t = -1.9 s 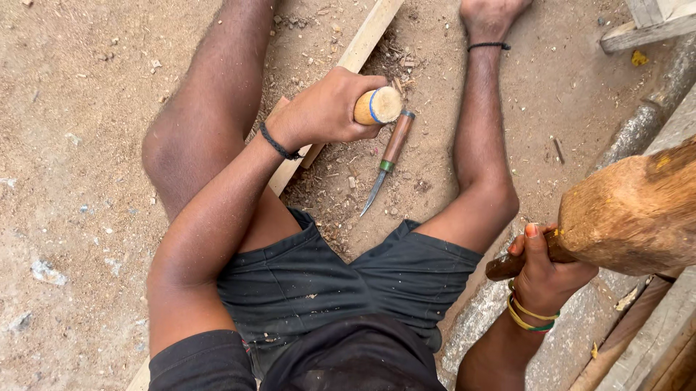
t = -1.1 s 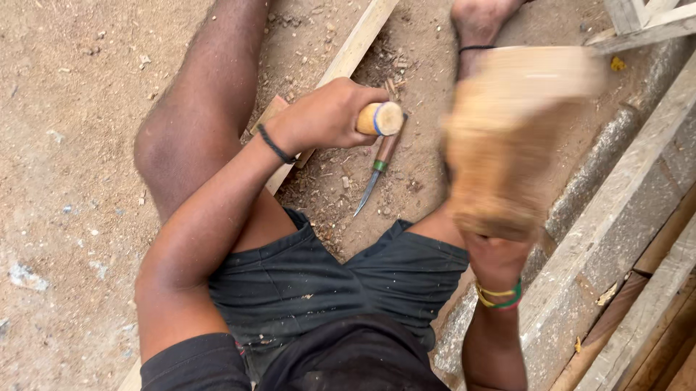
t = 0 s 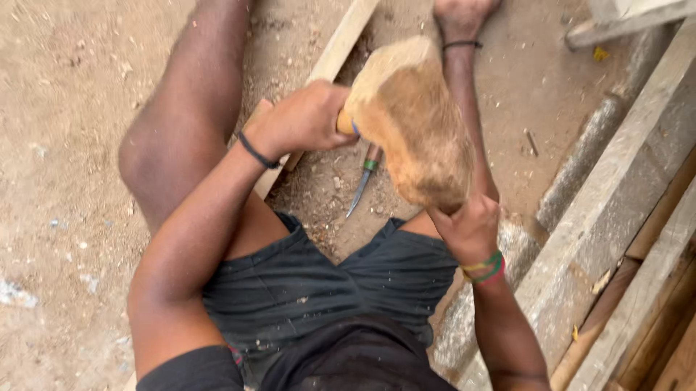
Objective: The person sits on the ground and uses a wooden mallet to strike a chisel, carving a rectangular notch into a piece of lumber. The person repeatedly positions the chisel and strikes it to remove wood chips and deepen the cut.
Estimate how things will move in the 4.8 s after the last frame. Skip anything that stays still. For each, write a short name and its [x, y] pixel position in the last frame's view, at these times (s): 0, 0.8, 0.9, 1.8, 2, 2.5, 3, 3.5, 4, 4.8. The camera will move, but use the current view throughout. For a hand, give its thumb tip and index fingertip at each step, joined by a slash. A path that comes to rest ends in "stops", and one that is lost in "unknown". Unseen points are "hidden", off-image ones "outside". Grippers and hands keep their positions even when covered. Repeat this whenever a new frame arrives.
wooden mallet: [419, 130] [414, 127] [452, 131] [522, 115] [493, 124] [497, 109] [386, 134] [413, 150] [372, 165] [367, 172]
wood-handled chisel with blue ring: [347, 123] [345, 120] [355, 112] [344, 96] [350, 108] [342, 121] [309, 97] [265, 67] [312, 44] [344, 29]
left hand: [363, 139]/[366, 118] [365, 136]/[367, 120] [363, 137]/[362, 117] [363, 120]/[352, 99] [366, 133]/[358, 113] [351, 142]/[354, 125] [355, 142]/[354, 113] [312, 65]/[296, 55] [344, 71]/[307, 6] [378, 47]/[348, 15]
right hand: [428, 201]/[450, 195] [427, 199]/[450, 171] [442, 207]/[462, 189] [461, 191]/[469, 201] [450, 195]/[462, 194] [448, 185]/[483, 172] [424, 187]/[443, 164] [395, 198]/[398, 202] [365, 206]/[371, 210] [370, 215]/[369, 215]

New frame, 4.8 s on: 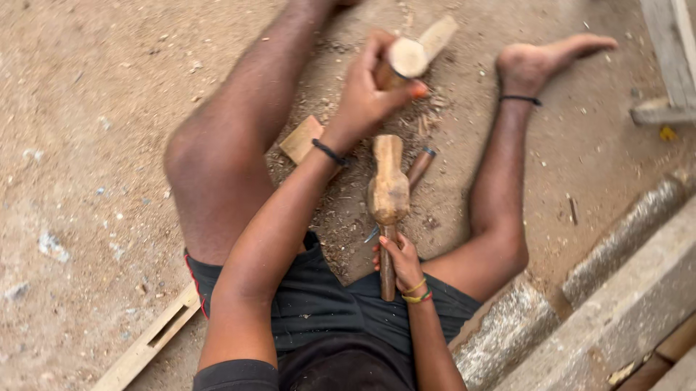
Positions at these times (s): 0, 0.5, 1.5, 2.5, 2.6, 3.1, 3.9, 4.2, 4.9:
wooden mallet: [389, 195] [392, 194] [393, 200] [396, 201] [398, 201] [413, 194] [407, 193] [408, 192] [618, 242]
wood-handled chisel with blue ring: [399, 65] [334, 84] [395, 134] [394, 139] [396, 134] [397, 115] [383, 132] [376, 113] [388, 114]
left hand: [428, 91]/[407, 51] [377, 97]/[361, 89] [423, 160]/[403, 132] [420, 157]/[402, 136] [422, 153]/[406, 132] [424, 139]/[409, 117] [413, 151]/[393, 131] [405, 134]/[393, 98] [412, 136]/[397, 117]
right hand: [383, 238]/[382, 237] [381, 233]/[383, 235] [380, 231]/[383, 234] [387, 232]/[394, 230] [393, 231]/[392, 230] [422, 228]/[395, 228] [381, 237]/[392, 229] [382, 237]/[393, 230] [525, 249]/[544, 235]

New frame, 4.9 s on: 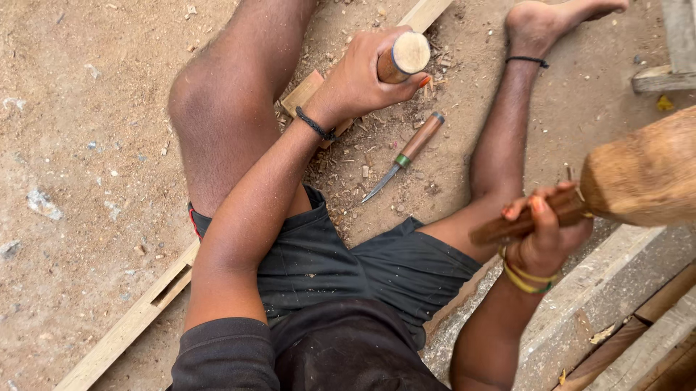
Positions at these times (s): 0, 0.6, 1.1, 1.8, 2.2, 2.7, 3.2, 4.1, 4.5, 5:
wooden mallet: [631, 182] [692, 164] [569, 64] [572, 79] [605, 83] [640, 108] [641, 59] outside [603, 72] [657, 158]
wood-handled chisel with blue ring: [401, 59] [410, 59] [415, 60] [400, 59] [407, 58] [413, 60] [421, 75] [422, 79] [420, 100] [419, 71]
left hand: [426, 81]/[411, 62] [433, 82]/[417, 63] [436, 86]/[423, 62] [427, 79]/[407, 64] [431, 81]/[417, 61] [436, 84]/[419, 60] [439, 100]/[417, 76] [438, 107]/[421, 82] [431, 124]/[422, 96] [435, 97]/[424, 79]
right hand: [536, 197]/[556, 182] [625, 144]/[653, 147] [537, 131]/[564, 129] [511, 158]/[536, 148] [520, 162]/[566, 140] [546, 154]/[610, 140] [567, 150]/[609, 141] [636, 146]/[653, 150] [540, 157]/[575, 143] [588, 161]/[611, 171]

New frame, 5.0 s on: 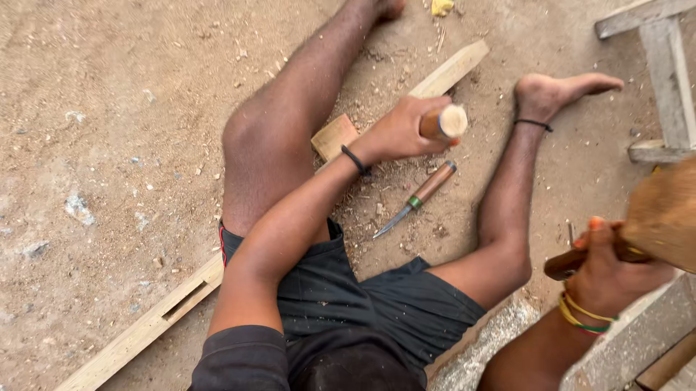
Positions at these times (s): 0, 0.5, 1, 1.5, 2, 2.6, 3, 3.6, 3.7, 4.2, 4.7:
wooden mallet: [658, 219] [605, 190] [616, 201] [655, 195] [658, 138] [639, 139] [501, 162] [511, 156] [490, 147] [465, 175] [406, 188]
wood-handled chisel with blue ring: [442, 123] [423, 124] [432, 116] [432, 122] [433, 137] [433, 142] [423, 140] [422, 140] [421, 131] [416, 99] [381, 100]
left hand: [454, 146]/[445, 130] [437, 146]/[432, 124] [446, 138]/[435, 120] [448, 143]/[440, 124] [448, 155]/[434, 134] [442, 164]/[431, 140] [441, 159]/[441, 128] [431, 162]/[421, 140] [433, 155]/[425, 132] [427, 116]/[424, 98] [418, 109]/[405, 109]
right hand: [594, 217]/[616, 228] [535, 210]/[546, 215] [554, 208]/[574, 213] [578, 209]/[607, 209] [575, 203]/[637, 196] [570, 200]/[645, 195] [517, 211]/[555, 201] [501, 207]/[535, 201] [481, 214]/[514, 201] [439, 231]/[447, 227] [395, 227]/[401, 229]

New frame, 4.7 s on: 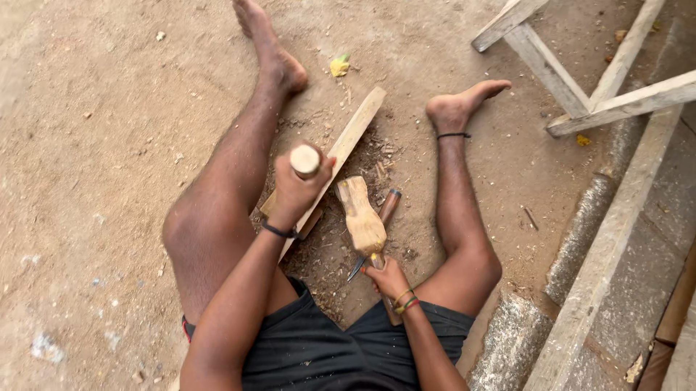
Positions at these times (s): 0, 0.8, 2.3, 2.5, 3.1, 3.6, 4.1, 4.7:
wooden mallet: [365, 228] [360, 229] [358, 226] [359, 228] [379, 217] [480, 162] [428, 170] [429, 154]
wood-handled chisel with blue ring: [304, 163] [345, 167] [324, 166] [332, 162] [349, 161] [344, 159] [334, 168] [347, 160]
left hand: [338, 163]/[327, 165] [364, 176]/[351, 160] [349, 174]/[333, 168] [356, 171]/[341, 162] [360, 174]/[351, 153] [362, 171]/[353, 154] [363, 175]/[354, 150] [370, 174]/[363, 151]
right hand: [366, 267]/[372, 268] [353, 264]/[358, 269] [351, 264]/[356, 270] [351, 264]/[356, 269] [364, 251]/[372, 256] [442, 214]/[460, 214] [457, 220]/[484, 196] [475, 212]/[488, 187]

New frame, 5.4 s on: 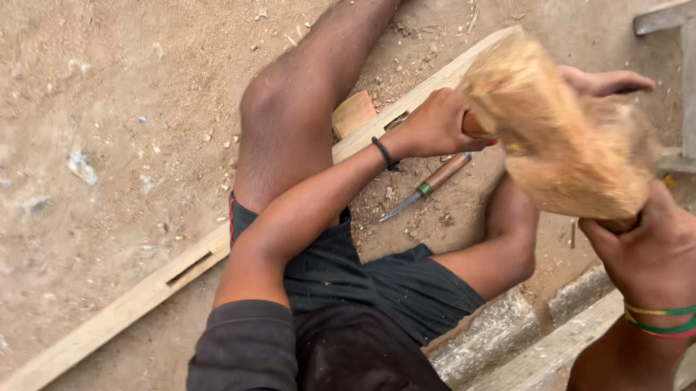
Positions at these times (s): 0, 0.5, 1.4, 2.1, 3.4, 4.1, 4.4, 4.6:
wooden mallet: [563, 139] [526, 150] [543, 175] [412, 195] [415, 191] [518, 166] [577, 143] [644, 162]
wood-handled chisel with blue ring: [475, 124] [456, 137] [451, 86] [450, 116] [471, 102] [465, 104] [469, 108] [464, 95]
left hand: [487, 150]/[487, 125] [480, 153]/[481, 123] [465, 105]/[462, 85] [466, 135]/[456, 119] [488, 125]/[480, 103] [482, 126]/[475, 102] [482, 127]/[479, 107] [481, 117]/[477, 99]
right hand: [576, 206]/[607, 189] [545, 214]/[583, 204] [507, 233]/[526, 231] [394, 233]/[393, 236] [393, 226]/[397, 232] [465, 212]/[471, 220] [505, 212]/[517, 211] [562, 221]/[584, 230]

